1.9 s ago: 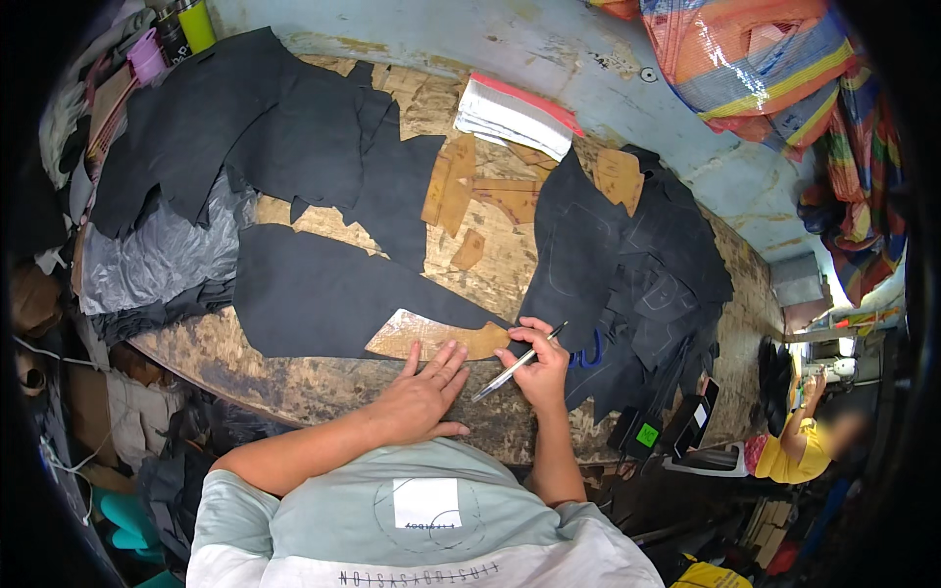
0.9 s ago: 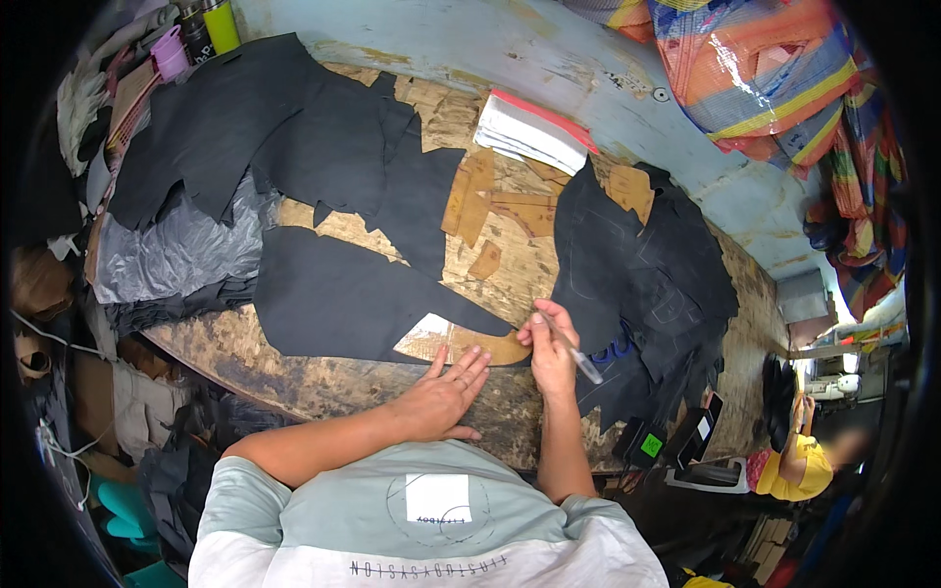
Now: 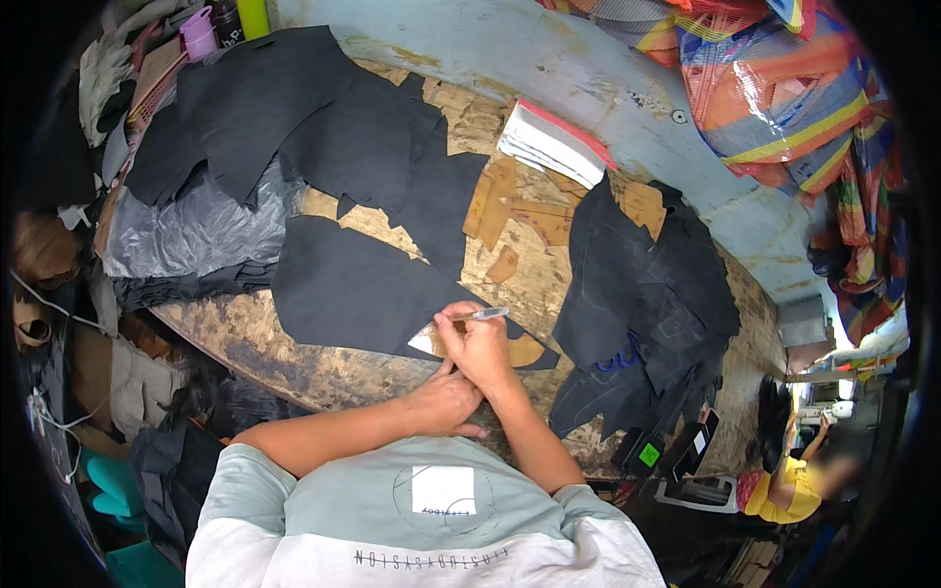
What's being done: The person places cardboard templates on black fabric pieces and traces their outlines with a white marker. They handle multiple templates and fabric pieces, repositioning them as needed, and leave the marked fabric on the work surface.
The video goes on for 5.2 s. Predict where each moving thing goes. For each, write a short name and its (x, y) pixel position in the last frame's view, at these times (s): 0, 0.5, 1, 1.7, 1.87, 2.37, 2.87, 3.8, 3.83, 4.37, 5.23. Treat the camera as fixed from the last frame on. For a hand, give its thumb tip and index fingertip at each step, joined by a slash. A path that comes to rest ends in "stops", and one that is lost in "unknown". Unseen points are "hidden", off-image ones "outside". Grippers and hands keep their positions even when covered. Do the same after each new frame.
white marker pen: (476, 315) (541, 331) (564, 341) (490, 356) (445, 349) (555, 373) (539, 384) (540, 390) (544, 391) (540, 384) (589, 384)
curved cardboard template: (473, 343) (470, 342) (473, 343) (481, 345) (477, 347) (443, 370) (325, 315) (346, 281) (361, 280) (366, 271) (481, 348)
left hand: (479, 437)/(489, 383) (477, 431)/(495, 365) (477, 428)/(497, 362) (523, 329)/(501, 340) (523, 314)/(497, 340) (424, 400)/(432, 364) (283, 341)/(288, 335) (323, 333)/(325, 314) (333, 332)/(336, 314) (340, 321)/(343, 302) (444, 389)/(454, 363)
right hand: (439, 318)/(445, 315) (506, 331)/(512, 331) (532, 331)/(535, 333) (492, 367)/(497, 361) (436, 366)/(437, 356) (515, 353)/(514, 350) (499, 363)/(505, 362) (509, 366)/(511, 363) (512, 364)/(514, 362) (503, 364)/(507, 362) (564, 352)/(566, 344)

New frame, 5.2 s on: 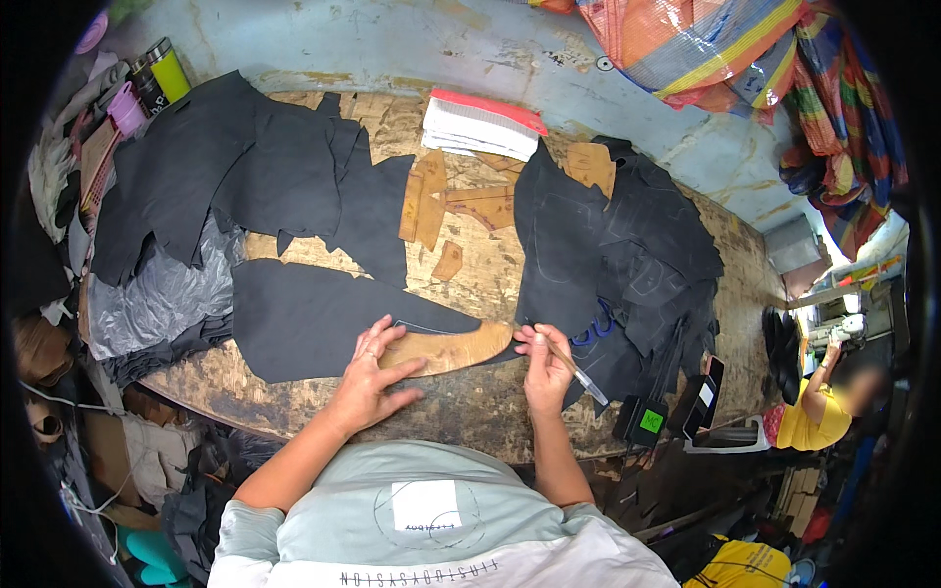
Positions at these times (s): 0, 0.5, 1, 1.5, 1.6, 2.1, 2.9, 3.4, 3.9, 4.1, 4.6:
white marker pen: (568, 363) (551, 374) (550, 373) (448, 371) (433, 377) (535, 341) (574, 359) (498, 317) (600, 313) (660, 351) (633, 376)
curved cardboard template: (445, 350) (445, 348) (444, 348) (445, 345) (444, 346) (446, 349) (507, 273) (460, 265) (523, 232) (580, 231) (575, 292)
long tapered black fabric piece: (350, 322) (350, 322) (350, 322) (350, 322) (350, 322) (350, 322) (356, 315) (365, 321) (363, 298) (383, 307) (418, 354)
left hand: (419, 398)/(421, 370) (394, 368)/(388, 345) (392, 366)/(388, 346) (385, 355)/(388, 346) (386, 355)/(387, 345) (386, 357)/(388, 346) (366, 367)/(361, 365) (284, 343)/(246, 330) (235, 315)/(243, 293) (231, 317)/(237, 289) (284, 347)/(282, 322)
right hand: (533, 336)/(534, 326) (503, 356)/(515, 336) (506, 353)/(516, 336) (405, 378)/(402, 367) (394, 375)/(389, 365) (495, 357)/(495, 354) (554, 308)/(549, 304) (507, 276)/(511, 276) (582, 264)/(577, 270) (645, 284)/(635, 287) (626, 331)/(619, 334)

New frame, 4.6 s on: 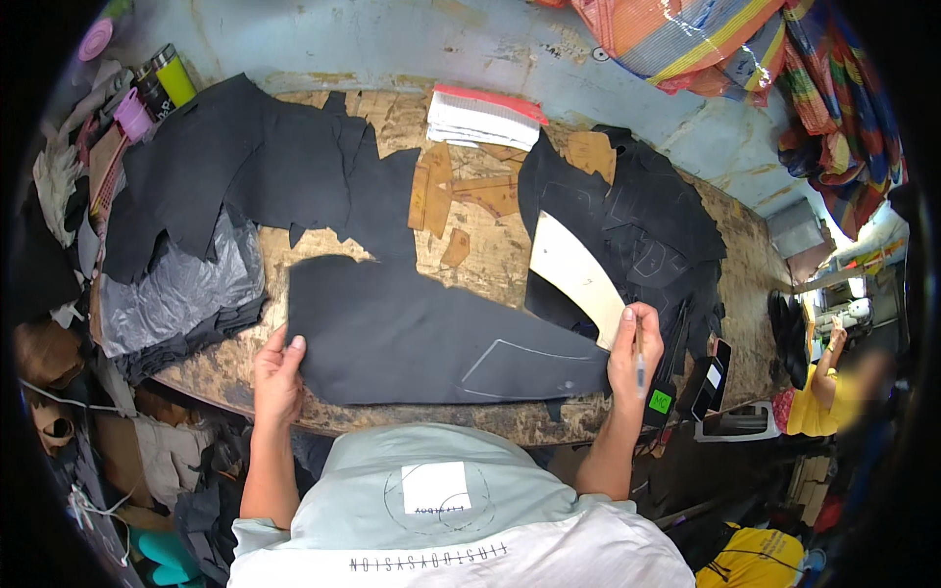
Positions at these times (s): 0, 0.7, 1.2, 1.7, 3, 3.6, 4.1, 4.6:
white marker pen: (640, 354) (488, 337) (484, 342) (460, 300) (482, 300) (505, 331) (416, 328) (416, 327)
curved cardboard template: (579, 273) (419, 311) (407, 310) (402, 305) (403, 306) (408, 306) (416, 305) (417, 305)
left hand: (298, 335)/(295, 312) (445, 386)/(435, 339) (450, 389)/(434, 336) (454, 385)/(431, 331) (453, 383)/(431, 329) (453, 384)/(430, 330) (342, 261)/(368, 261) (351, 264)/(369, 263)
right hand: (630, 309)/(624, 313) (471, 329)/(475, 304) (464, 335)/(471, 316) (419, 310)/(414, 304) (453, 303)/(455, 302) (467, 333)/(468, 333) (382, 337)/(384, 329) (385, 332)/(388, 328)

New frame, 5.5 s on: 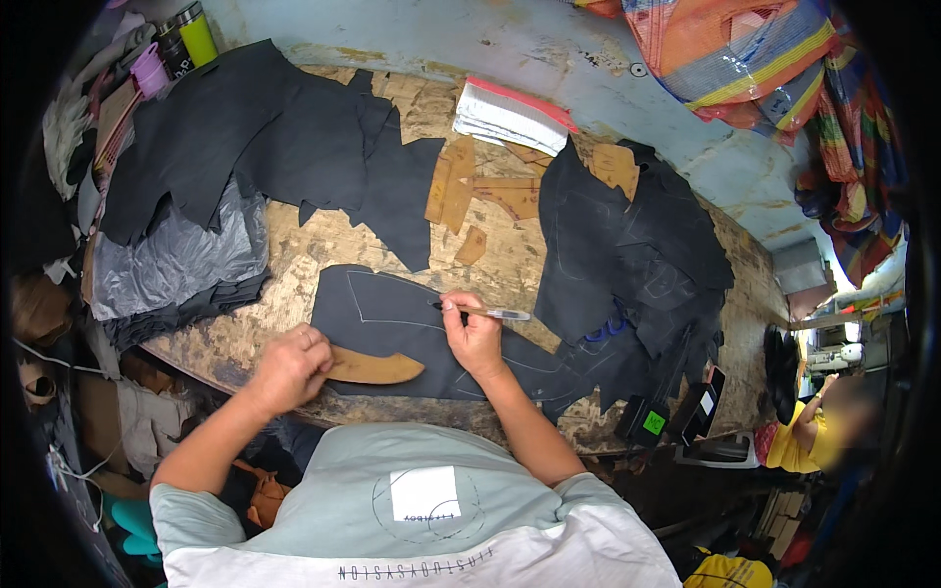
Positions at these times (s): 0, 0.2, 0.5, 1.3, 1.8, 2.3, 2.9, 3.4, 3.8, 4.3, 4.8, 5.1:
white marker pen: (485, 312) (495, 305) (506, 364) (549, 337) (439, 338) (367, 322) (454, 349) (480, 367) (481, 398) (321, 387) (470, 386) (459, 388)
curved cardboard template: (363, 366) (390, 368) (381, 360) (386, 360) (377, 357) (381, 360) (378, 357) (380, 357) (396, 370) (393, 361) (344, 321) (338, 311)
left hand: (323, 369)/(322, 366) (373, 391)/(366, 372) (408, 441)/(401, 386) (417, 439)/(409, 389) (423, 440)/(410, 388) (423, 434)/(413, 386) (432, 428)/(410, 377) (432, 421)/(410, 376) (436, 346)/(422, 334) (434, 307)/(418, 327) (326, 339)/(303, 311) (315, 332)/(289, 311)
right hand: (445, 301)/(449, 301) (455, 301)/(453, 302) (474, 337)/(478, 325) (515, 317)/(508, 304) (395, 352)/(390, 344) (338, 337)/(343, 333) (421, 351)/(426, 347) (447, 355)/(451, 352) (458, 381)/(463, 377) (326, 384)/(325, 376) (417, 377)/(422, 374) (413, 380)/(417, 378)

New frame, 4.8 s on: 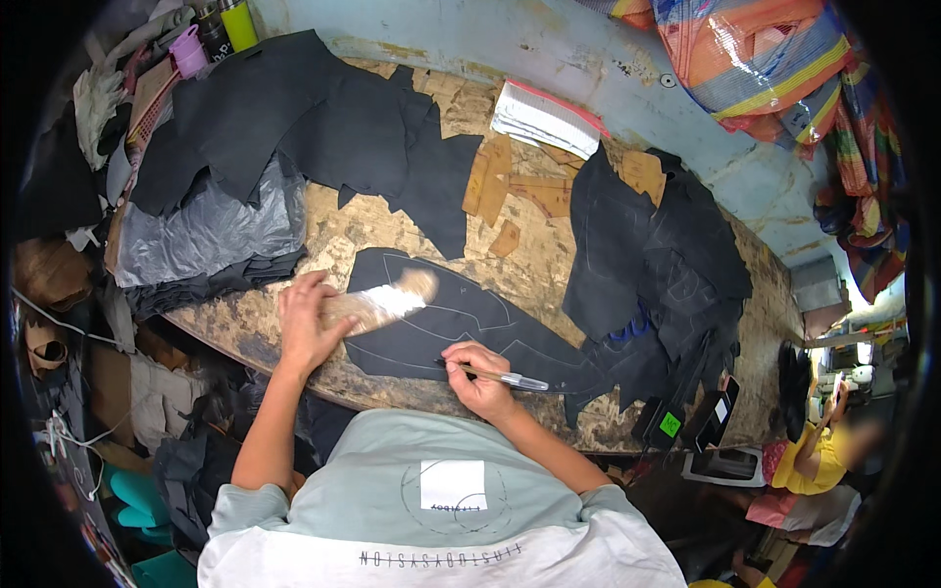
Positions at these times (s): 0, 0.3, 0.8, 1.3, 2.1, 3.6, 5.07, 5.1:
white marker pen: (496, 375) (485, 376) (472, 437) (434, 386) (428, 394) (429, 395) (553, 406) (559, 415)
curved cardboard template: (375, 304) (369, 295) (367, 290) (359, 280) (362, 283) (444, 309) (511, 379) (515, 389)
small jagged black fabric piece: (438, 179) (438, 179) (438, 179) (438, 179) (438, 179) (438, 179) (527, 302) (530, 300)
left hand: (356, 321)/(334, 292) (344, 314)/(321, 291) (343, 310)/(322, 288) (334, 301)/(314, 280) (339, 305)/(317, 285) (409, 315)/(405, 291) (501, 250)/(464, 243) (503, 254)/(469, 247)
right hand: (445, 363)/(449, 360) (440, 366)/(444, 364) (434, 434)/(433, 430) (416, 368)/(416, 369) (411, 383)/(410, 381) (409, 388)/(408, 383) (513, 384)/(522, 368) (511, 402)/(519, 386)

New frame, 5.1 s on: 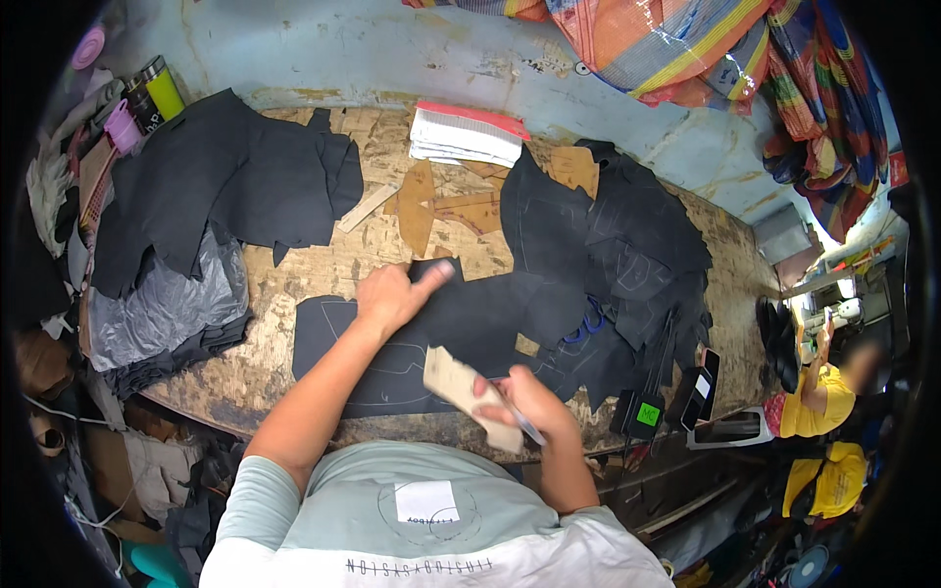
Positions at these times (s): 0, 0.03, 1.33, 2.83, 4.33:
white marker pen: (518, 416) (526, 424) (439, 366) (383, 346) (411, 376)
curved cardboard template: (470, 397) (475, 406) (375, 351) (378, 351) (392, 355)
small jagged black fabric piece: (473, 318) (475, 315) (400, 342) stops
left hand: (437, 272)/(402, 271) (440, 276)/(407, 274) (313, 356)/(298, 330) (447, 442)/(427, 403) (339, 316)/(359, 310)
right hand: (473, 401)/(479, 385) (475, 420)/(479, 402) (410, 351)/(405, 340) (349, 374)/(351, 367) (367, 387)/(366, 379)

